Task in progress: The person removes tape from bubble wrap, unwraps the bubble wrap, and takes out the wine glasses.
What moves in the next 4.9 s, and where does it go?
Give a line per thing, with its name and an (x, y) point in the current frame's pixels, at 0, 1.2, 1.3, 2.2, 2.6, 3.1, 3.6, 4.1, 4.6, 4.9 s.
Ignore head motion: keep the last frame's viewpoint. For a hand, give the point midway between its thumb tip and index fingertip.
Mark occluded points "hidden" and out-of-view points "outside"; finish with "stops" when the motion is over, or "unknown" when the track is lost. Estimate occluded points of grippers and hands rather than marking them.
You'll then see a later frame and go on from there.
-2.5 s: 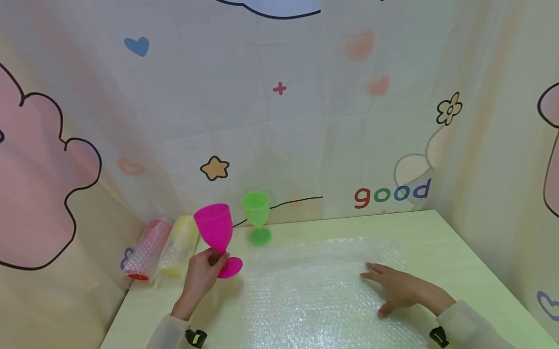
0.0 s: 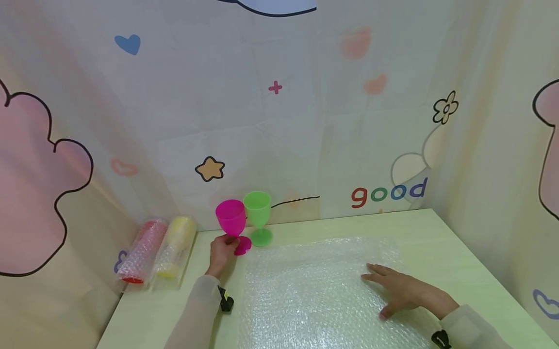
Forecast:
yellow plastic wine glass: (176, 246) (176, 246) (176, 246) (176, 246) (176, 246) (179, 243) (183, 244) (183, 245) (184, 240) (186, 237)
bubble wrap sheet: (173, 255) (173, 255) (173, 255) (173, 255) (173, 255) (179, 246) stops
left hand: (245, 235) (244, 241) (242, 243) (201, 237) (185, 234) (184, 236) (191, 238) stops

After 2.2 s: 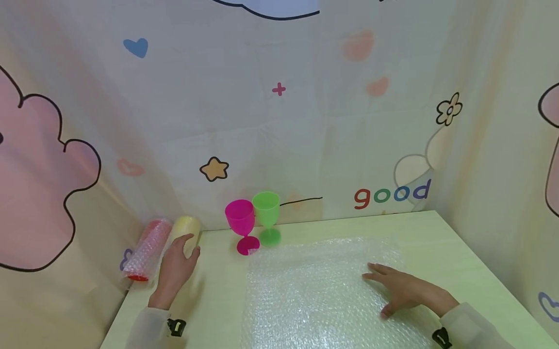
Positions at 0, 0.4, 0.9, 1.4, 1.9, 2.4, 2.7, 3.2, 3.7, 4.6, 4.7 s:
yellow plastic wine glass: (184, 233) (184, 233) (182, 241) (187, 242) (187, 243) (189, 238) (190, 235) (198, 226) (221, 223) (275, 242) (280, 244)
bubble wrap sheet: (185, 237) (185, 237) (183, 244) (186, 246) (186, 247) (187, 245) (188, 242) (197, 235) (218, 233) (274, 254) (277, 257)
left hand: (204, 236) (189, 233) (188, 235) (195, 237) (194, 237) (194, 237) (195, 236) (203, 231) (223, 231) (274, 245) (277, 247)

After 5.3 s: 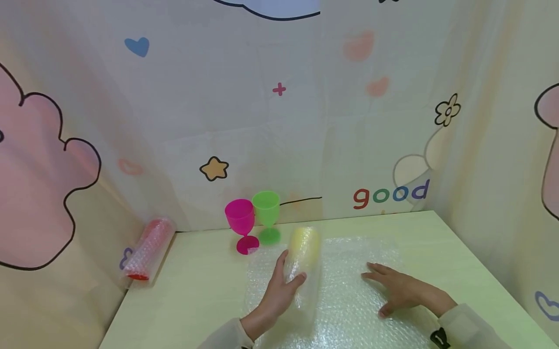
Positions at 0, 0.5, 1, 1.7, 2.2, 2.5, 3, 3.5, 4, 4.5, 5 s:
yellow plastic wine glass: (302, 257) (311, 265) (315, 274) (315, 276) (314, 276) (314, 276) (315, 275) (317, 278) stops
bubble wrap sheet: (302, 269) (313, 277) (315, 287) (314, 290) (313, 290) (313, 290) (318, 291) (322, 294) stops
left hand: (298, 254) (306, 257) (308, 264) (300, 258) (302, 270) (304, 274) (313, 279) (318, 277) stops

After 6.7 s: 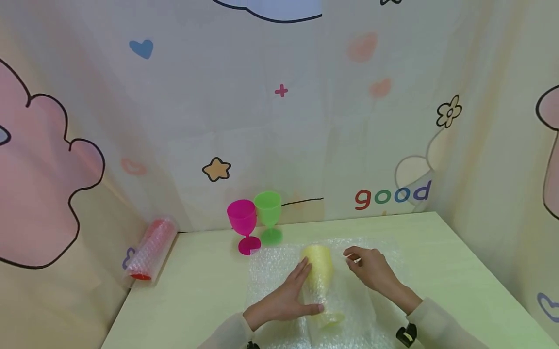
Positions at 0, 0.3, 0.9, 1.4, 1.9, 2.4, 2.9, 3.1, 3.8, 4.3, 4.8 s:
yellow plastic wine glass: (322, 279) (322, 279) hidden hidden hidden (322, 280) (321, 279) (319, 279) (311, 278) (305, 279) (304, 278)
right hand: (343, 252) (338, 252) (332, 243) (337, 245) (340, 248) (331, 244) (333, 244) (336, 243) (343, 245) (344, 244) (343, 241)

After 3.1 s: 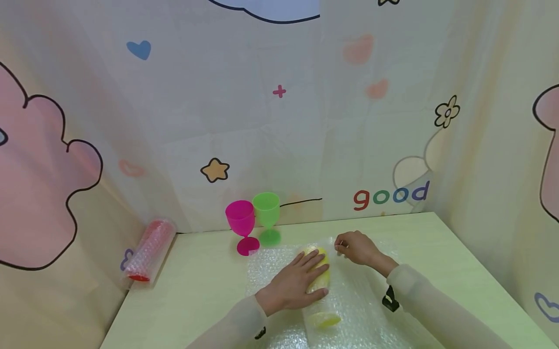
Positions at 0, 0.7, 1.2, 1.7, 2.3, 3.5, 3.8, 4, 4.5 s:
yellow plastic wine glass: (318, 279) (309, 279) stops
bubble wrap sheet: (338, 292) (333, 291) (331, 292) (330, 292) (331, 292) (327, 295) stops
left hand: (327, 270) (312, 270) (302, 270) (299, 271) (299, 272) (310, 278) (301, 275) (293, 274) (289, 281)
right hand: (335, 244) (342, 246) (342, 245) (342, 241) (347, 235) (335, 282) stops

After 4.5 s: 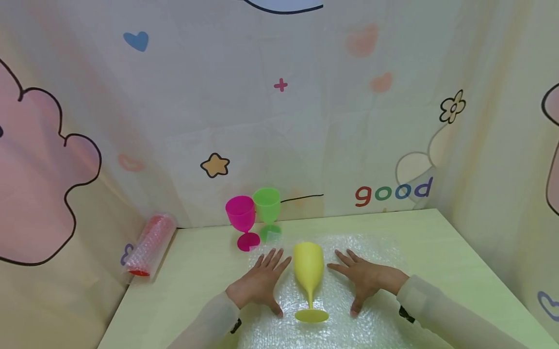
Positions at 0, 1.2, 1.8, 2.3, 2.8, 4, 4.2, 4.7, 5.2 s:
yellow plastic wine glass: (308, 275) (308, 275) (308, 275) (308, 275) (307, 275) (306, 264) (303, 260) (291, 247) (276, 237)
left hand: (290, 278) (287, 282) (291, 278) (302, 280) (312, 295) (310, 289) (307, 285) (297, 272) (286, 261)

